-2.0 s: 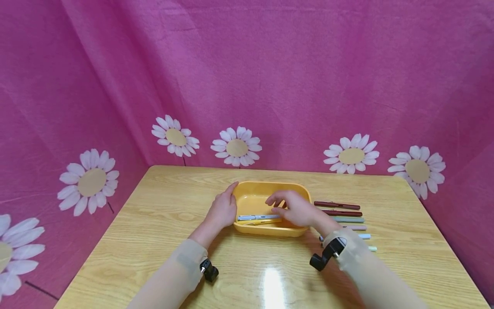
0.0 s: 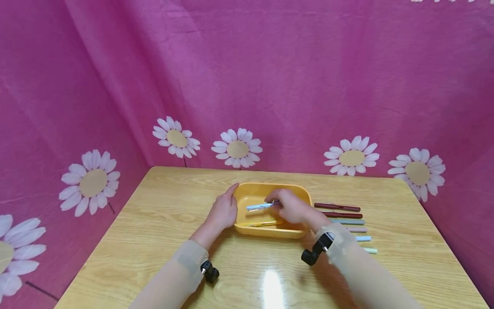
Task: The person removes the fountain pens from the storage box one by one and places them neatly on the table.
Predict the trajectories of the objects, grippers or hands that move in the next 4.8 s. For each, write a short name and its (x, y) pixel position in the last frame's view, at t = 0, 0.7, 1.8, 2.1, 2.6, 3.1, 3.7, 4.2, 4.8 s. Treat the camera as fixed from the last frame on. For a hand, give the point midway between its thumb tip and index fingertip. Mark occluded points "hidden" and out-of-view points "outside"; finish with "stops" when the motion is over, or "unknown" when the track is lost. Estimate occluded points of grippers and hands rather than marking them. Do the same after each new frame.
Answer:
light blue fountain pen: (268, 205) (286, 201) (340, 217) (347, 224) (353, 241) (357, 258) (359, 263) (364, 266) (369, 252)
right hand: (273, 203) (290, 201) (334, 217) (341, 223) (347, 237) (350, 255) (352, 258) (353, 258) (351, 251)

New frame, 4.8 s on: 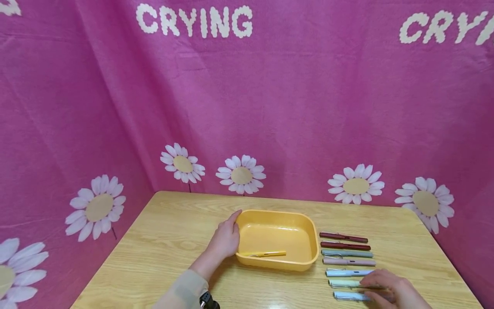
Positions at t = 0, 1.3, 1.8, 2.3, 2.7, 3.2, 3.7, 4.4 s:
right hand: (359, 284) (320, 240) (296, 235) (282, 233) (274, 237) (267, 246) (267, 248) (269, 243)

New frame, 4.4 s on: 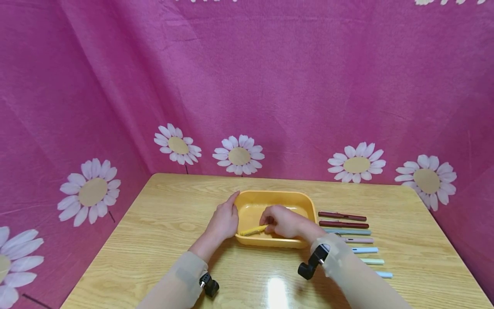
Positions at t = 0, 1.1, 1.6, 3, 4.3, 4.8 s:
yellow fountain pen: (262, 228) (279, 213) (300, 215) (350, 253) (360, 283) (363, 284)
right hand: (267, 226) (284, 211) (303, 215) (348, 251) (358, 279) (363, 280)

